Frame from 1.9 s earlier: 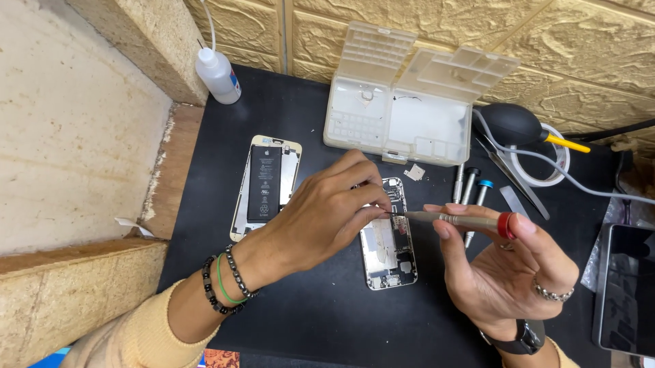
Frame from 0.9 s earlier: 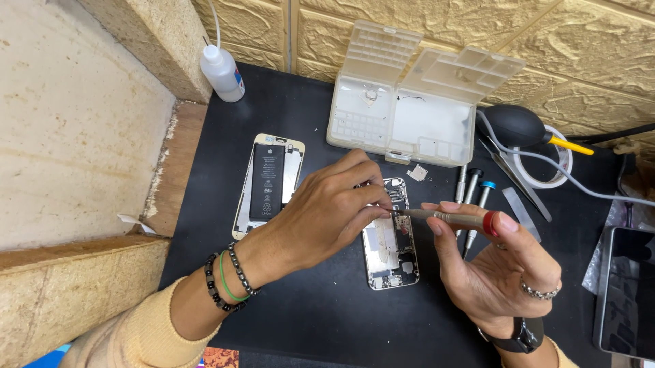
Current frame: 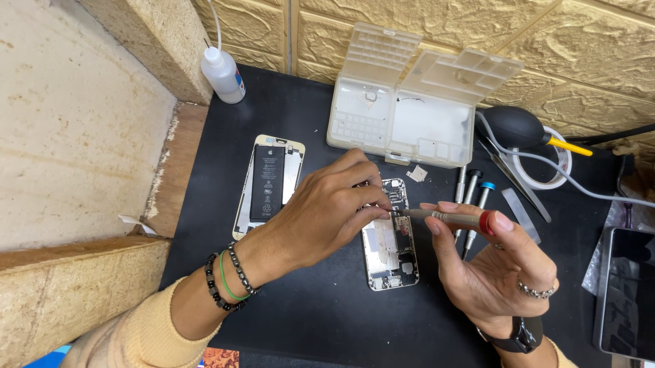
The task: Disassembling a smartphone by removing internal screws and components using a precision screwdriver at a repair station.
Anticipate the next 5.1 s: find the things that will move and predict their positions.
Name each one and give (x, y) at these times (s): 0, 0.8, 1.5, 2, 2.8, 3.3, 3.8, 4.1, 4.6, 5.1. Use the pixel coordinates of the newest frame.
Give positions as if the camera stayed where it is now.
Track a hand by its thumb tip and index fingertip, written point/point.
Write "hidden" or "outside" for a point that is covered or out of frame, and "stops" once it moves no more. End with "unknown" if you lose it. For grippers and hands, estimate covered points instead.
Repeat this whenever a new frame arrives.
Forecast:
silver precision screwdriver with red cap: (446, 217) (448, 213) (448, 216) (448, 216) (448, 216) (444, 202) (461, 181) (463, 182) stops
left hand: (389, 211)/(384, 210) (391, 216)/(384, 208) (389, 210)/(385, 208) (389, 210)/(385, 208) (389, 214)/(386, 208) (364, 192)/(373, 180) (390, 202)/(383, 197) (392, 203)/(382, 200) (392, 201)/(381, 203) (396, 201)/(388, 200)
right hand: (430, 220)/(500, 224) (436, 214)/(506, 218) (433, 218)/(503, 221) (433, 218)/(503, 225) (433, 218)/(504, 225) (433, 202)/(498, 201) (455, 181)/(527, 160) (454, 182)/(527, 161) (453, 183)/(527, 161) (459, 183)/(534, 161)

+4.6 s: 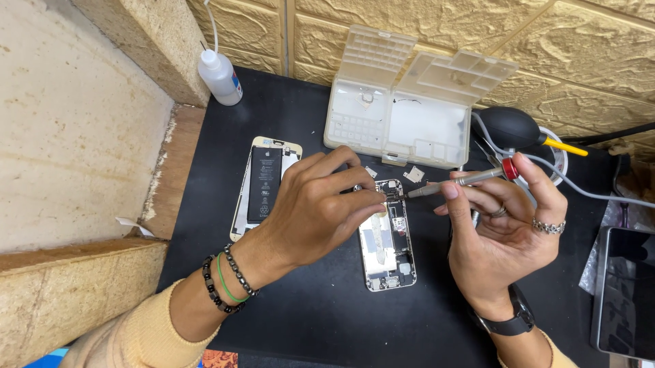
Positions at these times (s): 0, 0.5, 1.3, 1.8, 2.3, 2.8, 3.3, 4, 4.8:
silver precision screwdriver with red cap: (457, 183) (462, 183) (462, 182) (463, 184) (462, 186) (431, 179) (406, 176) (402, 175) (399, 177)
left hand: (388, 201)/(377, 202) (392, 201)/(384, 199) (392, 203)/(386, 200) (394, 204)/(385, 201) (391, 204)/(385, 201) (357, 196)/(351, 191) stops
right hand: (449, 183)/(521, 160) (455, 182)/(528, 161) (456, 182)/(531, 160) (457, 184)/(531, 164) (455, 185)/(529, 167) (425, 182)/(483, 161) (404, 177)/(453, 161) (399, 175)/(446, 159) (395, 179)/(437, 166)

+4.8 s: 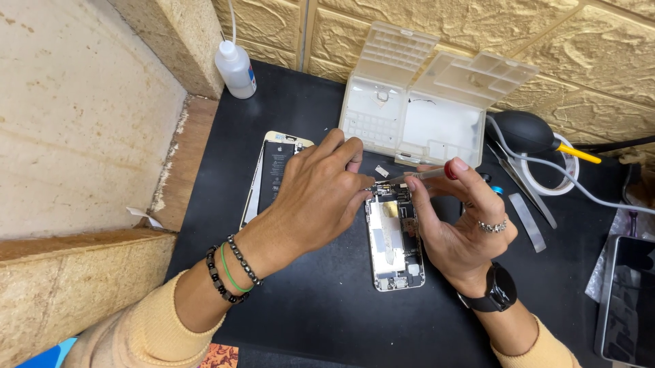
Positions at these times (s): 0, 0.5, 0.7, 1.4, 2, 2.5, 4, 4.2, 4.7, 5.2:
left hand: (368, 193)/(362, 192) (371, 192)/(366, 192) (372, 193)/(366, 192) (360, 182)/(364, 194) (359, 175)/(358, 197) (363, 179)/(359, 196) (355, 175)/(359, 193) stops
right hand: (410, 179)/(455, 168) (408, 175)/(448, 162) (401, 178)/(447, 162) (395, 180)/(438, 162) (396, 179)/(437, 162) (400, 179)/(437, 162) (399, 181)/(439, 158) (396, 179)/(439, 159) (404, 179)/(439, 159) (403, 176)/(438, 158)

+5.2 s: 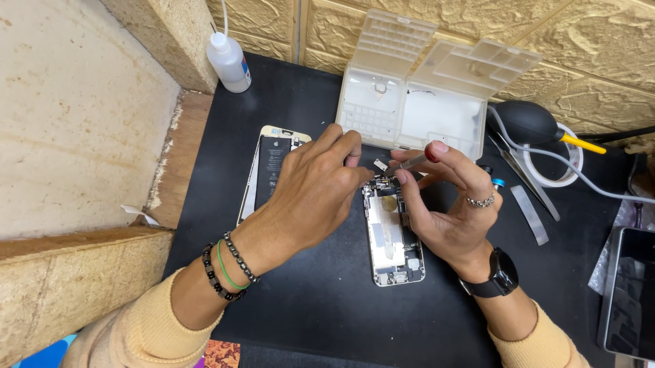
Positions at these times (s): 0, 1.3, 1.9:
silver precision screwdriver with red cap: (405, 165) (407, 166) (441, 154)
left hand: (355, 168)/(356, 186) (357, 172)/(351, 191) (379, 184)/(363, 188)
right hand: (401, 169)/(436, 150) (406, 168)/(438, 151) (436, 156)/(486, 137)

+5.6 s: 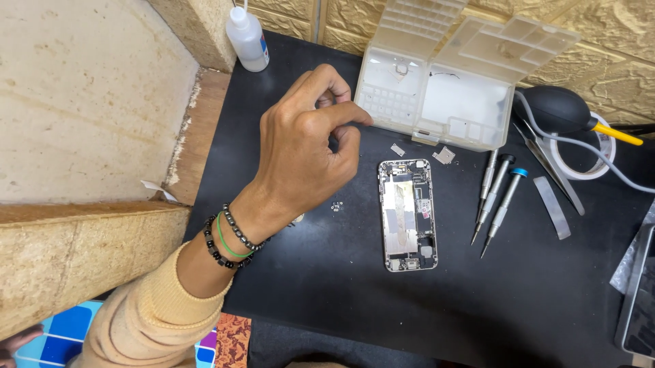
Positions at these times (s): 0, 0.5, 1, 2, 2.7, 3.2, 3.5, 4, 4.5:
silver precision screwdriver with red cap: hidden hidden hidden (507, 169) (454, 207) (442, 211) (443, 210) (484, 209) (535, 197)
left hand: (336, 122)/(366, 125) (339, 122)/(369, 126) (361, 154)/(387, 156) (329, 116)/(360, 127) (332, 119)/(360, 130) (333, 119)/(362, 131) (343, 129)/(371, 136) (376, 170)/(375, 177) (372, 174)/(367, 186)

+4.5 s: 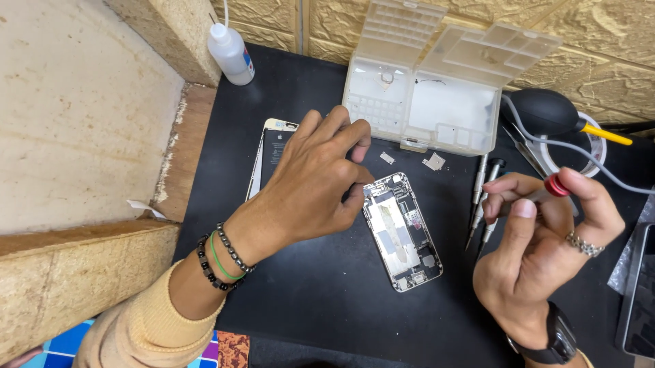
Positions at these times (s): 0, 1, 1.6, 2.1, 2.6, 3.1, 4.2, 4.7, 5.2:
silver precision screwdriver with red cap: (520, 202) (498, 198) (487, 194) (515, 187) (487, 210) (507, 198) (476, 213) (474, 212) (484, 202)
left hand: (358, 183)/(353, 195) (349, 184)/(370, 184) (340, 188)/(363, 162) (382, 272)/(393, 173) (377, 257)/(390, 176) (381, 262)/(418, 221) (383, 260)/(388, 175) (382, 260)/(387, 175) (405, 282)/(390, 173)
right hand: (531, 199)/(561, 186) (507, 197)/(549, 197) (480, 194)/(532, 188) (518, 185)/(580, 167) (498, 209)/(542, 184) (519, 196)/(570, 182) (480, 214)/(526, 206) (478, 211)/(522, 205) (492, 199)/(550, 195)

